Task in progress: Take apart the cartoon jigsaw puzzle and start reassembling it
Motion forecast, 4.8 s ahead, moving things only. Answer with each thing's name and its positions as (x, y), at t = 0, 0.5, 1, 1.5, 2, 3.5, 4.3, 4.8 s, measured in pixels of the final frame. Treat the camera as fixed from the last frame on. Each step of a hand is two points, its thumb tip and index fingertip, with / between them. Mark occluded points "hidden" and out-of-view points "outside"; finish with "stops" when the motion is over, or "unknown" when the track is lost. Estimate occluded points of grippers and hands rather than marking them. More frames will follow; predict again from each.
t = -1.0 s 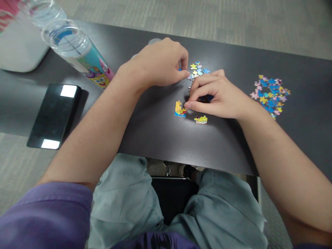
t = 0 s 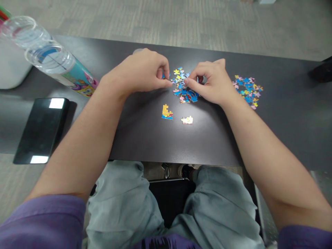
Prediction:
left hand: (172, 87)/(168, 83) (166, 116)/(167, 102) (166, 73)/(161, 71) (165, 84)/(159, 79) (179, 80)/(176, 70) (187, 77)/(192, 75) (166, 83)/(166, 81) (167, 81)/(166, 79)
right hand: (178, 79)/(184, 85) (177, 79)/(184, 86) (187, 73)/(192, 79) (192, 75)/(195, 82) (186, 72)/(189, 78) (181, 90)/(191, 87) (192, 80)/(193, 79) (187, 84)/(191, 80)

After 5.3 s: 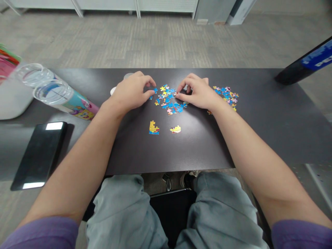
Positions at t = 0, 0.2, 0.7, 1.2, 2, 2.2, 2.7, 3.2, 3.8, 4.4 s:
yellow puzzle piece: (163, 89) (163, 89) (158, 90) (158, 90) (161, 89) (167, 93) (170, 96) (171, 97) (174, 102) (178, 124)
left hand: (153, 93)/(155, 89) (158, 93)/(164, 88) (157, 91)/(158, 89) (156, 93)/(158, 91) (160, 90)/(159, 90) (167, 96)/(164, 93) (171, 96)/(169, 93) (169, 104)/(169, 97) (171, 108)/(170, 101) (174, 97)/(170, 96)
right hand: (174, 97)/(178, 94) (175, 96)/(177, 92) (175, 96)/(176, 93) (173, 97)/(175, 94) (167, 109)/(170, 105) (168, 99)/(172, 97) (167, 98)/(174, 98) (166, 96)/(174, 98) (169, 103)/(174, 101) (174, 122)/(181, 121)

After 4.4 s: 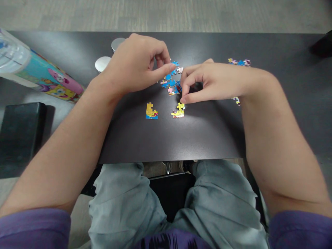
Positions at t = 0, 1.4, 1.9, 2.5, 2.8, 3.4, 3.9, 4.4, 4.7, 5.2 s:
pink puzzle piece: (171, 91) (171, 91) (171, 91) (171, 91) (171, 91) (171, 91) (172, 91) (168, 84) stops
left hand: (177, 69)/(171, 71) (171, 72)/(165, 72) (170, 77)/(169, 76) (168, 78)/(166, 75) (166, 75)/(163, 74) (161, 71)/(157, 70) (171, 89)/(165, 80) (171, 80)/(167, 80) (165, 80)/(165, 78) (167, 83)/(164, 80)
right hand: (176, 104)/(184, 103) (177, 81)/(184, 82) (179, 73)/(180, 69) (186, 66)/(187, 66) (182, 72)/(184, 71) (180, 72)/(182, 71) (178, 73)/(182, 70) (180, 74)/(182, 71) (179, 74)/(182, 71) (183, 68)/(184, 71)

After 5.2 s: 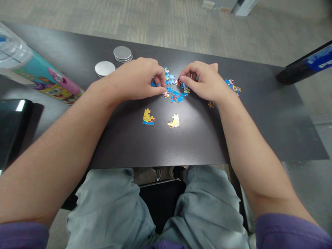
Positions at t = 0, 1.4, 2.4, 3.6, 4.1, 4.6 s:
pink puzzle piece: (166, 93) (162, 87) (163, 86) (164, 88) stops
left hand: (164, 92)/(161, 89) (166, 92)/(165, 90) (166, 92)/(164, 90) (165, 94)/(165, 91) (166, 94)/(166, 92) (170, 96)/(168, 93)
right hand: (179, 80)/(180, 82) (178, 85)/(184, 85) (175, 91)/(180, 86) (172, 89)/(179, 82) (173, 86)/(179, 83) (174, 85)/(177, 84)

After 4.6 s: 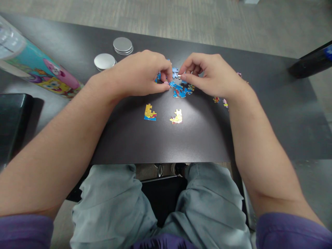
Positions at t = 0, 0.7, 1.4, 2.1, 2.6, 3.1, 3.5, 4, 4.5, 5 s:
whitish puzzle piece: (179, 76) (179, 78) (180, 77) (175, 76) (175, 77) (170, 80) (170, 82) hidden hidden hidden
left hand: (172, 91)/(171, 88) (171, 91)/(168, 88) (169, 90)/(169, 87) (177, 87)/(172, 85) (174, 84)/(172, 85) (174, 87)/(174, 83) (169, 85)/(170, 85) (172, 83)/(172, 87) (176, 83)/(174, 85) (168, 82)/(168, 84)
right hand: (177, 79)/(180, 78) (177, 82)/(180, 81) (176, 82)/(180, 80) (169, 83)/(175, 80) (171, 79)/(174, 75) (165, 86)/(176, 76) (166, 86)/(179, 75) (168, 85)/(178, 70) (168, 83)/(179, 70) (170, 84)/(177, 80)

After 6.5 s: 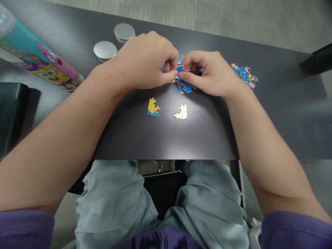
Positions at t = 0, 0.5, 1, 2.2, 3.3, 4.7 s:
blue puzzle piece: (180, 68) (175, 73) (174, 74) (174, 73) (174, 72) (183, 69)
left hand: (170, 72)/(170, 72) (168, 76)/(175, 72) (167, 75)/(172, 73) (168, 75)/(173, 73) (169, 76)/(172, 72) (179, 77)/(179, 80)
right hand: (174, 78)/(181, 76) (170, 82)/(181, 81) (176, 77)/(180, 80) (173, 79)/(180, 80) (174, 79)/(181, 79) (175, 70)/(185, 71)

